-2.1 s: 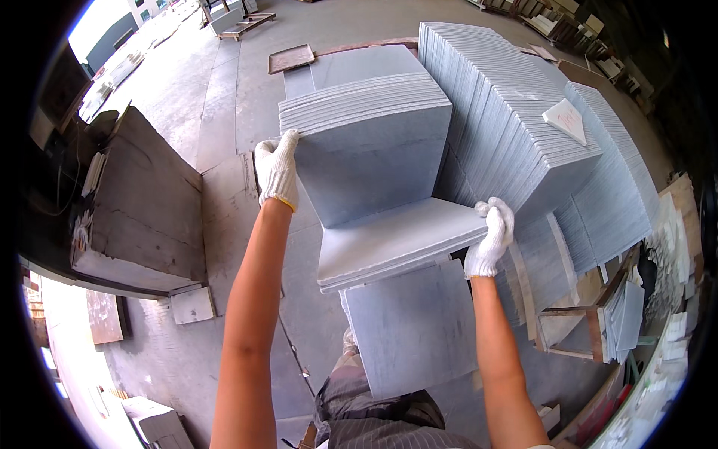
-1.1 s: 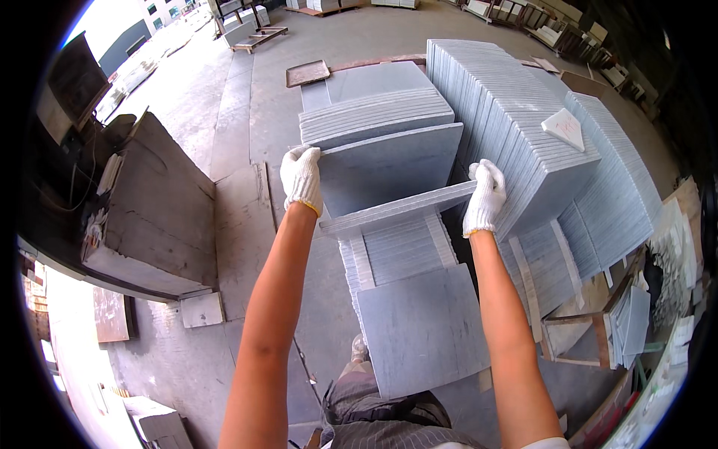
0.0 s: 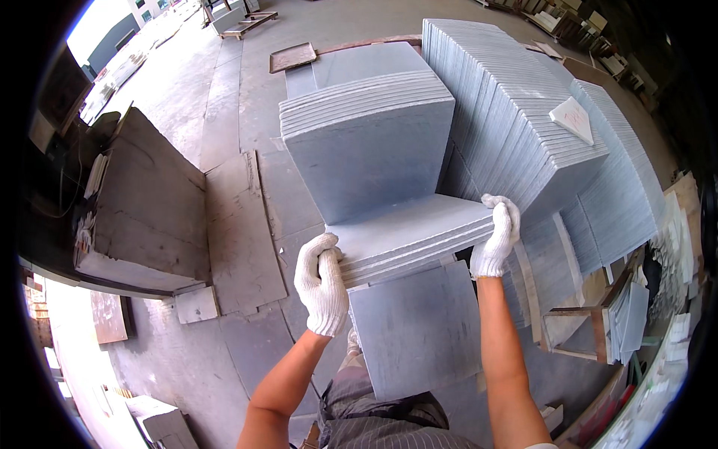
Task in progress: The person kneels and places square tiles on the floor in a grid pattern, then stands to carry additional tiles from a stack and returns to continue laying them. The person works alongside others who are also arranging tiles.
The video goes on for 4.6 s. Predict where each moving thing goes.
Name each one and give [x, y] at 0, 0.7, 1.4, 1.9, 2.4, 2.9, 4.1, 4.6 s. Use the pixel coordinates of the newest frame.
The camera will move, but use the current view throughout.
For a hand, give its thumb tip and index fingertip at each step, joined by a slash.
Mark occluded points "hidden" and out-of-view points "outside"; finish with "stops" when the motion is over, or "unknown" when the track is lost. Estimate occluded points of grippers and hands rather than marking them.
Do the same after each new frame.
stack of gray square tiles: [409, 238] [393, 204] [379, 195] [380, 194] [396, 195] [396, 192] [393, 173] [396, 187]
left hand: [326, 250]/[332, 238] [291, 123]/[278, 139] [287, 127]/[280, 138] [288, 134]/[280, 141] [314, 177]/[310, 173] [319, 173]/[316, 181] [337, 213]/[320, 183] [339, 231]/[332, 215]
right hand: [502, 204]/[498, 198] [481, 155]/[479, 153] [471, 137]/[468, 137] [468, 137]/[469, 133] [471, 138]/[472, 130] [471, 136]/[467, 130] [492, 121]/[484, 122] [500, 133]/[478, 127]

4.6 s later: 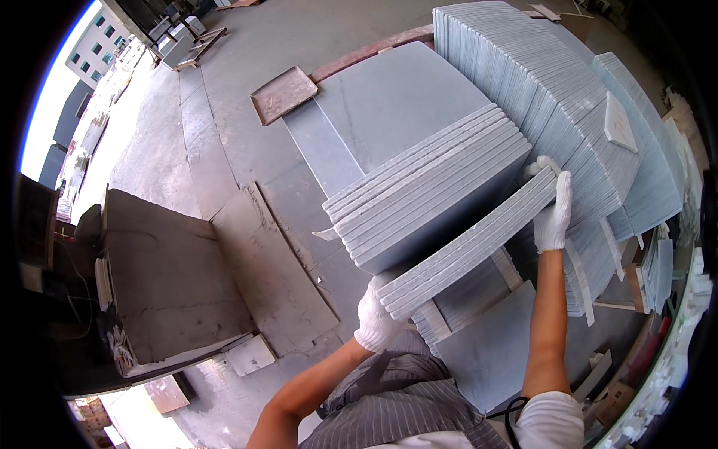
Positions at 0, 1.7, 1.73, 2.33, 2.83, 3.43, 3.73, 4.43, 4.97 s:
stack of gray square tiles: [473, 249] [484, 262] [485, 263] [426, 307] [268, 353] [227, 350] [210, 309] [170, 210] [183, 129]
left hand: [417, 301]/[403, 283] [408, 282]/[410, 271] [406, 280]/[410, 269] [348, 345]/[346, 319] [222, 369]/[216, 355] [198, 368]/[206, 363] [182, 337]/[192, 331] [141, 230]/[153, 232] [158, 144]/[167, 150]
right hand: [571, 172]/[543, 160] [539, 207]/[521, 218] [542, 209]/[521, 221] [527, 275]/[511, 259] [346, 309]/[332, 307] [240, 319]/[260, 318] [216, 279]/[241, 276] [181, 177]/[203, 181] [200, 100]/[215, 109]

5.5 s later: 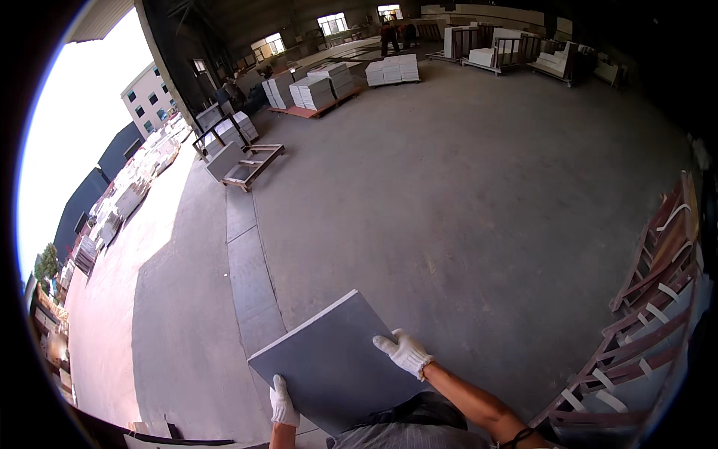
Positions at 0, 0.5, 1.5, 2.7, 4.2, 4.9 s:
stack of gray square tiles: [337, 365] [392, 223] [435, 100] [441, 63] [428, 45] [420, 41]
left hand: [276, 380]/[284, 373] [350, 213]/[349, 221] [412, 93]/[411, 101] [428, 59]/[427, 65] [419, 44]/[418, 48] [413, 40]/[412, 44]
right hand: [373, 343]/[389, 347] [430, 210]/[437, 225] [455, 94]/[457, 106] [452, 59]/[455, 66] [433, 41]/[436, 46] [425, 38]/[428, 41]

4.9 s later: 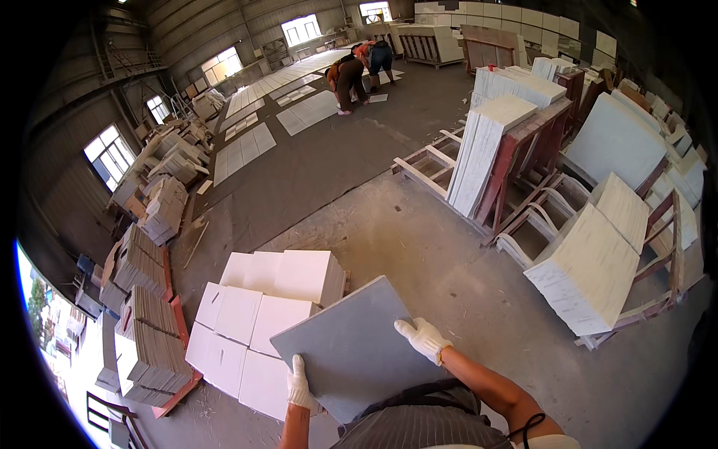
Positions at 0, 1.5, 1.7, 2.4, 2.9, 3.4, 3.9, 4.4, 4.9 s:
stack of gray square tiles: [353, 348] [329, 121] [328, 114] [343, 87] [358, 75] [376, 66] [390, 60] [395, 57] [397, 56]
left hand: [298, 356]/[304, 354] [302, 126]/[306, 135] [303, 119]/[304, 127] [326, 88]/[326, 95] [343, 74]/[343, 81] [363, 63]/[363, 70] [377, 58]/[375, 64] [383, 57]/[381, 61] [386, 54]/[386, 60]
right hand: [396, 323]/[411, 328] [341, 103]/[349, 114] [340, 99]/[348, 108] [356, 78]/[362, 85] [371, 68]/[374, 74] [388, 61]/[393, 67] [401, 55]/[405, 61] [404, 52]/[408, 57] [406, 52]/[410, 57]

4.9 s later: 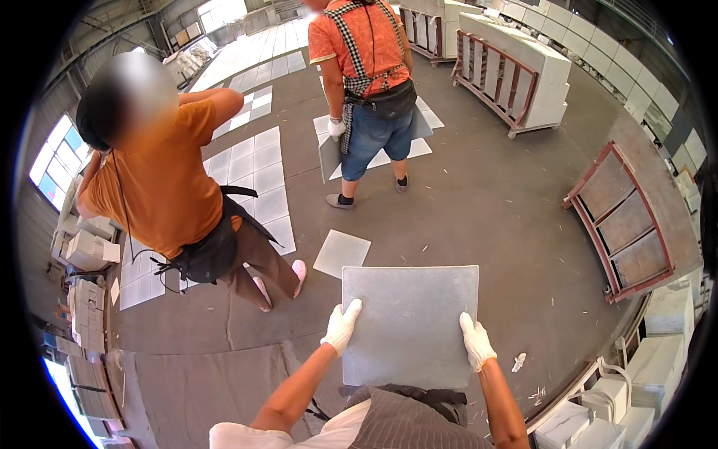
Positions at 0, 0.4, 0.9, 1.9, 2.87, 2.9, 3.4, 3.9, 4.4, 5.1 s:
stack of gray square tiles: [408, 326] [418, 295] [449, 248] [450, 212] [441, 220] [441, 220] [446, 194] [430, 178] [413, 173] [412, 179]
left hand: [358, 302]/[354, 307] [367, 276]/[360, 285] [402, 240]/[394, 254] [413, 202]/[402, 226] [404, 220]/[403, 246] [403, 218]/[402, 244] [413, 194]/[414, 218] [398, 172]/[396, 194] [383, 169]/[382, 187] [386, 177]/[385, 193]
right hand: [463, 316]/[463, 323] [465, 287]/[466, 287] [483, 231]/[485, 234] [475, 192]/[485, 207] [450, 197]/[461, 199] [449, 200]/[460, 201] [457, 172]/[469, 183] [445, 161]/[457, 176] [430, 155]/[443, 170] [426, 164]/[438, 175]

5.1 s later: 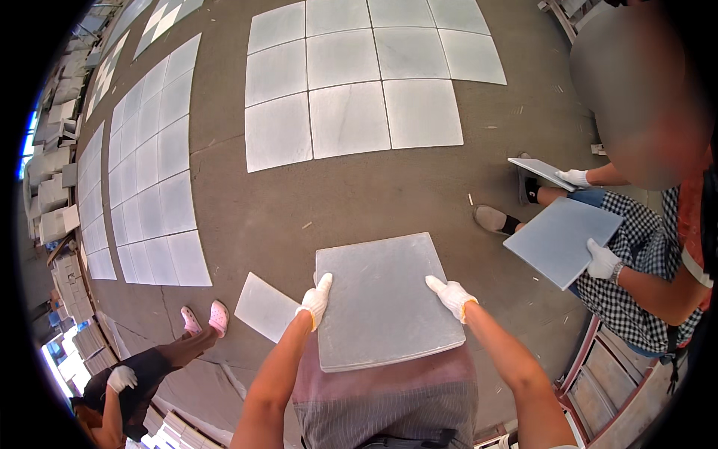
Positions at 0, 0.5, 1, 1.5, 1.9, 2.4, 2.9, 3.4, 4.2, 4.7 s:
stack of gray square tiles: [384, 301] [381, 273] [376, 251] [376, 248] [373, 244] [454, 237] [374, 246] [379, 240] stops
left hand: [329, 276]/[325, 294] [337, 251]/[334, 266] [342, 231]/[341, 244] [344, 235]/[346, 241] [348, 222]/[341, 215] [458, 210]/[455, 194] [376, 253]/[371, 236] [370, 251]/[368, 236] [374, 249]/[372, 228] [374, 241]/[373, 231]
right hand: [427, 280]/[444, 287] [416, 253]/[428, 264] [411, 232]/[411, 242] [415, 236]/[411, 228] [415, 229]/[411, 224] [415, 229]/[410, 227] [406, 232]/[399, 229] [409, 229]/[411, 228] [410, 226]/[409, 226] [417, 211]/[406, 222]

